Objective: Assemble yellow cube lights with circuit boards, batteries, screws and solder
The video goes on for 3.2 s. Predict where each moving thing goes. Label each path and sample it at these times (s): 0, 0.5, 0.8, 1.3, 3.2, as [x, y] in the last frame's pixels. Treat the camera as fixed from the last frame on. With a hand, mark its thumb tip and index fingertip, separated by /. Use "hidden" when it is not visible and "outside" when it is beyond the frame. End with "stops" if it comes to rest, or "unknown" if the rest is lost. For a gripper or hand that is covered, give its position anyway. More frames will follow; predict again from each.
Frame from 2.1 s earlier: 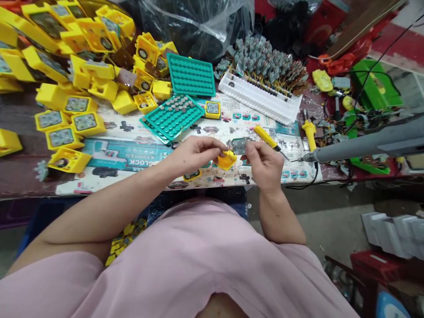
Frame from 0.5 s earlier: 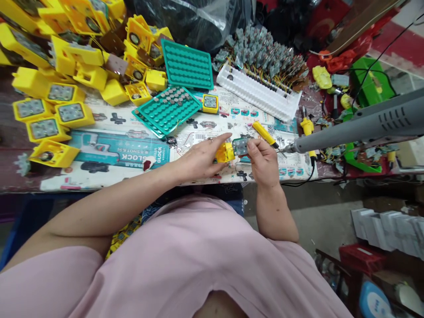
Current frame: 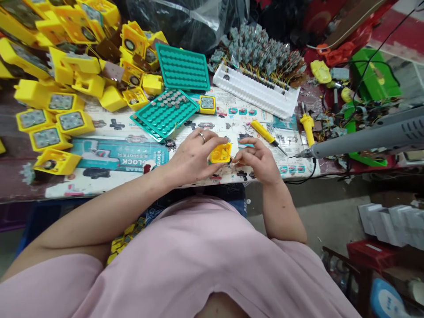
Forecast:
empty yellow cube housing: [221, 154] [214, 154] [212, 157] [214, 179] [206, 123]
left hand: [221, 161]/[226, 142] [213, 159]/[223, 144] [213, 162]/[221, 147] [209, 185]/[242, 169] [204, 132]/[200, 115]
right hand: [240, 155]/[240, 146] [219, 160]/[221, 165] [214, 163]/[222, 170] [243, 192]/[231, 196] [241, 173]/[242, 161]

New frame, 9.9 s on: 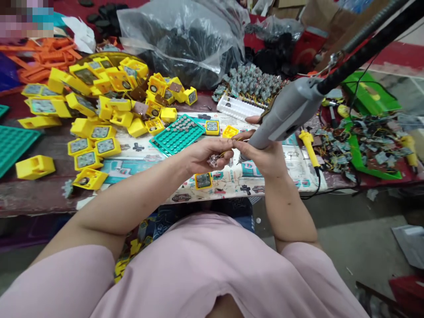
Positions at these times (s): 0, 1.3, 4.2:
grey electric screwdriver: [285, 113] [304, 101] [284, 164]
left hand: [241, 145]/[235, 147] [225, 146]/[232, 154] [183, 185]/[188, 171]
right hand: [231, 146]/[245, 122] [239, 132]/[256, 111] [269, 170]/[281, 137]

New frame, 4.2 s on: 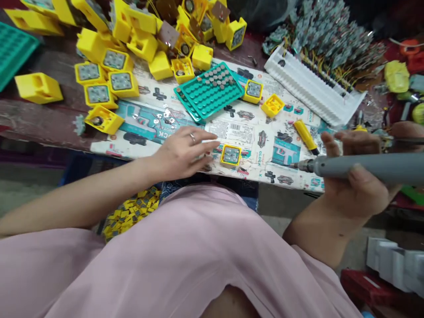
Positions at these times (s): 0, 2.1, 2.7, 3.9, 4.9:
grey electric screwdriver: [374, 168] hidden hidden outside outside
yellow cube light with circuit board: [231, 155] [236, 154] [237, 153] [239, 138] [253, 115]
yellow cube light with circuit board: [252, 91] [252, 91] [252, 91] [252, 91] [260, 77]
left hand: [207, 154]/[215, 139] [236, 162]/[236, 147] [238, 154]/[231, 154] [236, 134]/[242, 124] [259, 90]/[266, 68]

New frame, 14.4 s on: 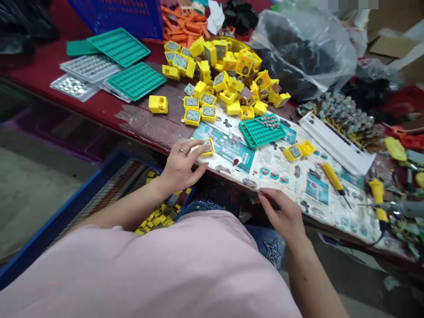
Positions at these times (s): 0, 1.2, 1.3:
yellow cube light with speaker: [205, 148] [190, 132] [195, 134]
yellow cube light with circuit board: [209, 112] [209, 98] [209, 98]
left hand: [207, 164]/[212, 150] [199, 151]/[201, 139] [204, 153]/[207, 141]
right hand: [262, 198]/[259, 192] [219, 92]/[210, 109] [220, 92]/[211, 109]

